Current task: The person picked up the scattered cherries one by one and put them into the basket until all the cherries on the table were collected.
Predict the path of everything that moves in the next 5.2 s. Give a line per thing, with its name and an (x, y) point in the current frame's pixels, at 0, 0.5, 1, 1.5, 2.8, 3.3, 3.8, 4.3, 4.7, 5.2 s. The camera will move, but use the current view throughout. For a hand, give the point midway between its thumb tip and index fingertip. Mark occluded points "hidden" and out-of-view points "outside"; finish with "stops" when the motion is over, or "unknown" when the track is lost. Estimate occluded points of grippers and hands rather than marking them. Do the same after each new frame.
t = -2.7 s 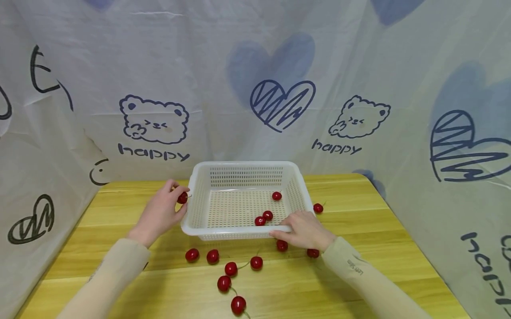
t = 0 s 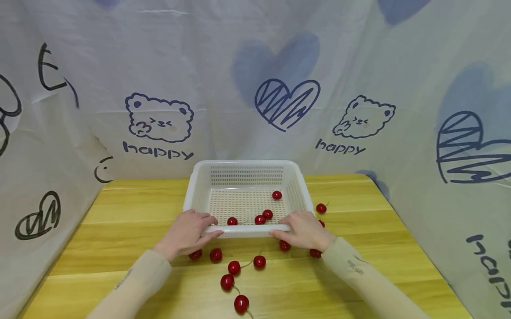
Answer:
red cherry: (322, 223) (322, 223) (322, 223) (322, 223) hidden (325, 229) (324, 222) (325, 203) (316, 194) (295, 192)
right hand: (274, 231) (292, 204) (319, 206) (312, 220) (311, 231) (313, 229) (314, 220) (315, 202) (308, 192) (289, 190)

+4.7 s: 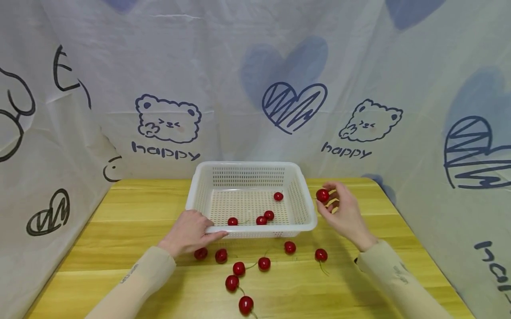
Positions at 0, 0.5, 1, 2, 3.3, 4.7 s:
red cherry: (323, 195) (301, 194) (288, 199) (275, 222) stops
right hand: (315, 193) (295, 192) (282, 197) (278, 205) (315, 197) (312, 212)

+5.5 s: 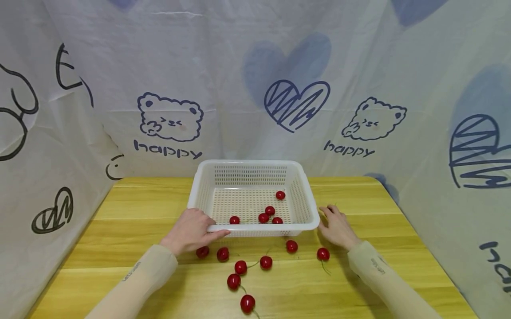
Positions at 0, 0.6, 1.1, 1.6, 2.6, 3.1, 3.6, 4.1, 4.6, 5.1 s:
red cherry: hidden hidden hidden hidden (333, 229) (334, 232) (337, 229) (336, 215) (328, 198) (308, 198)
right hand: (314, 211) (317, 212) (319, 214) (321, 216) (325, 227) (327, 231) (329, 227) (328, 214) (320, 197) (301, 199)

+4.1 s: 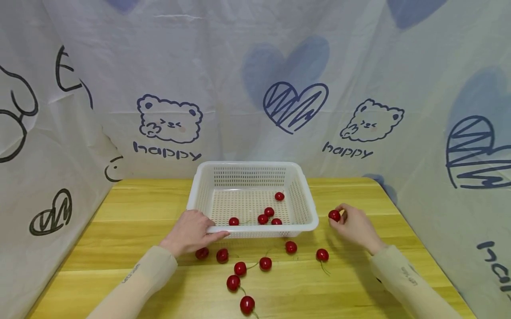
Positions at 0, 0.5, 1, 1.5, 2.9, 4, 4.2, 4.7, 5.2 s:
red cherry: (335, 215) (327, 198) (307, 199) (294, 203) (279, 210) stops
left hand: (220, 231) (221, 230) (220, 231) (219, 232) (218, 233) (219, 230) (220, 230) (205, 235) (211, 255)
right hand: (327, 215) (319, 198) (300, 199) (288, 203) (278, 210) (273, 223) (276, 230) stops

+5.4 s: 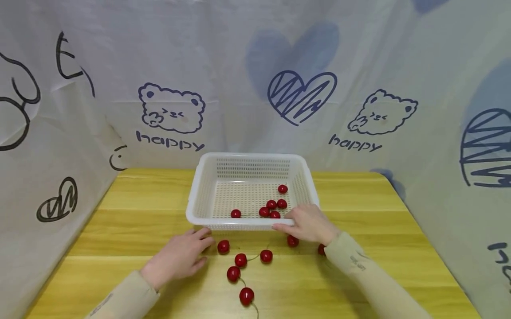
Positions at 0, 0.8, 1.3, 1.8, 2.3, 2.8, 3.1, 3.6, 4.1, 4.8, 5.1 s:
red cherry: hidden hidden hidden hidden (206, 252) (213, 232) (220, 213) (222, 198) (219, 199) (222, 203) (222, 203)
left hand: (211, 247) (208, 253) (204, 257) (201, 261) (204, 252) (219, 233) (227, 213) (231, 198) (227, 198) (226, 194) (225, 202)

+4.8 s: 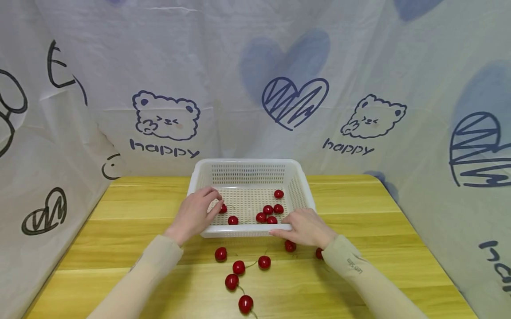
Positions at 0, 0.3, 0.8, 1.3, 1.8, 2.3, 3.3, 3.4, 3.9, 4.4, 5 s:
left hand: (223, 200) (221, 208) (218, 227) (219, 227) (220, 227) (212, 230) stops
right hand: (277, 231) (278, 231) (278, 217) (310, 205) (318, 222) (313, 236) (306, 251) (306, 251) (309, 250) (310, 251) (311, 243)

